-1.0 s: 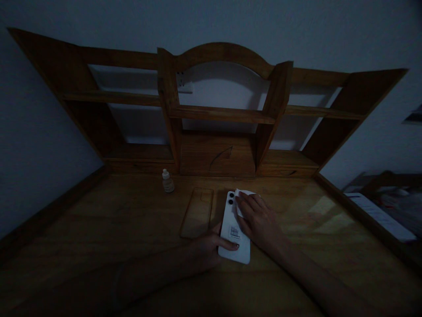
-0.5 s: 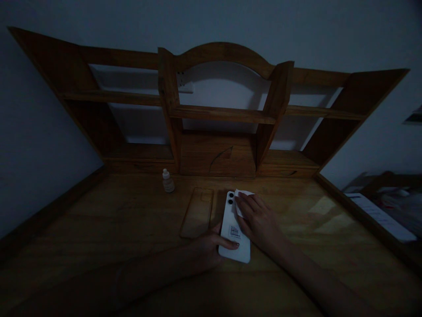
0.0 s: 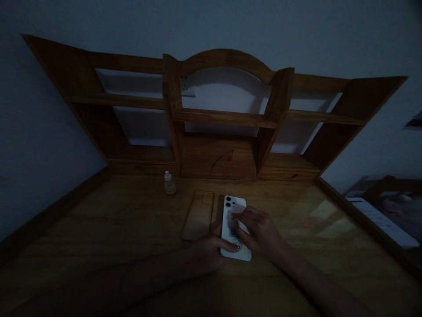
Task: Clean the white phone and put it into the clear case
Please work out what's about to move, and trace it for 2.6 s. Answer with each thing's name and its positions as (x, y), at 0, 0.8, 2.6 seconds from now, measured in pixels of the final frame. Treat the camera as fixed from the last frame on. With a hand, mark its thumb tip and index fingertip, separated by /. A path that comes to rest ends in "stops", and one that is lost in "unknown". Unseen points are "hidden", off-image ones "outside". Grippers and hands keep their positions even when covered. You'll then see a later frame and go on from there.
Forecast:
white smartphone: (236, 228) (236, 237) (224, 228)
white cleaning wipe: (237, 217) (262, 200) (157, 218)
left hand: (240, 252)/(243, 224) (225, 213)/(250, 233) (224, 231)/(236, 233)
right hand: (237, 226)/(233, 224) (266, 190)/(265, 192) unknown

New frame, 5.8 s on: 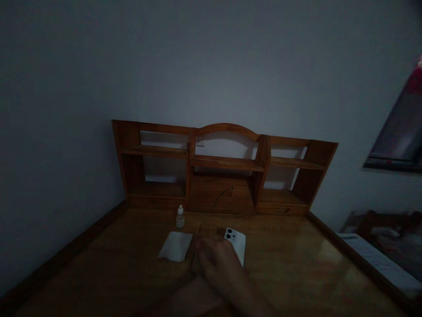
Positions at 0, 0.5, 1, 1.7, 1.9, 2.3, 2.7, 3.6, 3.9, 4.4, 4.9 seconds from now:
white smartphone: hidden (233, 248) (243, 244) (253, 239) (253, 235) (253, 229) (249, 241) (241, 255) stops
clear phone case: (196, 255) (196, 255) (201, 252) (206, 249) (213, 247) (228, 244) (233, 245) (236, 246) (237, 247) stops
right hand: (202, 251)/(194, 249) (235, 250)/(233, 236) (241, 229)/(235, 235) (251, 227)/(249, 235) (250, 228)/(249, 230) (254, 223)/(252, 223) (248, 231)/(248, 235) (241, 242)/(245, 252) (240, 241)/(241, 249) (240, 240)/(242, 252) (240, 239)/(243, 252)

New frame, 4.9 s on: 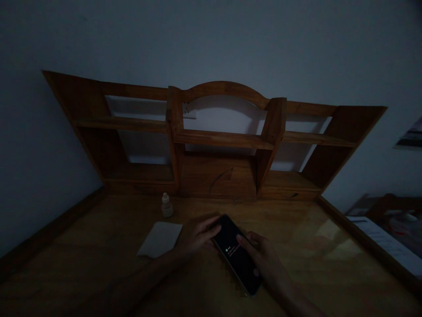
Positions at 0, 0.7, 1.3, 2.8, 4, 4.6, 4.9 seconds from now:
white smartphone: (237, 253) (236, 253) (235, 253) (235, 253) (235, 241) stops
clear phone case: (236, 254) (235, 253) (235, 254) (235, 254) (235, 242) stops
left hand: (220, 226)/(224, 217) (220, 228)/(223, 216) (218, 227)/(222, 217) (219, 224)/(222, 217) (226, 242)/(230, 234) (226, 242)/(229, 235) (227, 249)/(232, 233)
right hand: (238, 234)/(242, 247) (240, 233)/(241, 246) (247, 228)/(246, 245) (238, 235)/(235, 244) (241, 230)/(233, 235) stops

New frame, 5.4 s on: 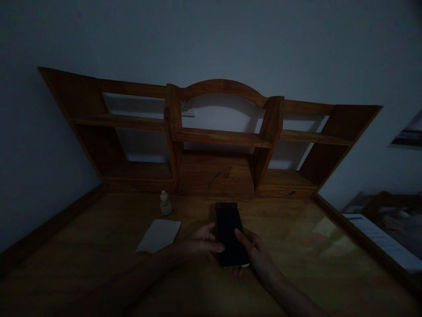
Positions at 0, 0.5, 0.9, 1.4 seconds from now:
left hand: (224, 250)/(227, 229) (223, 246)/(226, 220) (221, 239)/(225, 217) (213, 216)/(221, 222)
right hand: (237, 229)/(228, 234) (235, 232)/(230, 224) (232, 241)/(230, 222) (230, 246)/(227, 225)

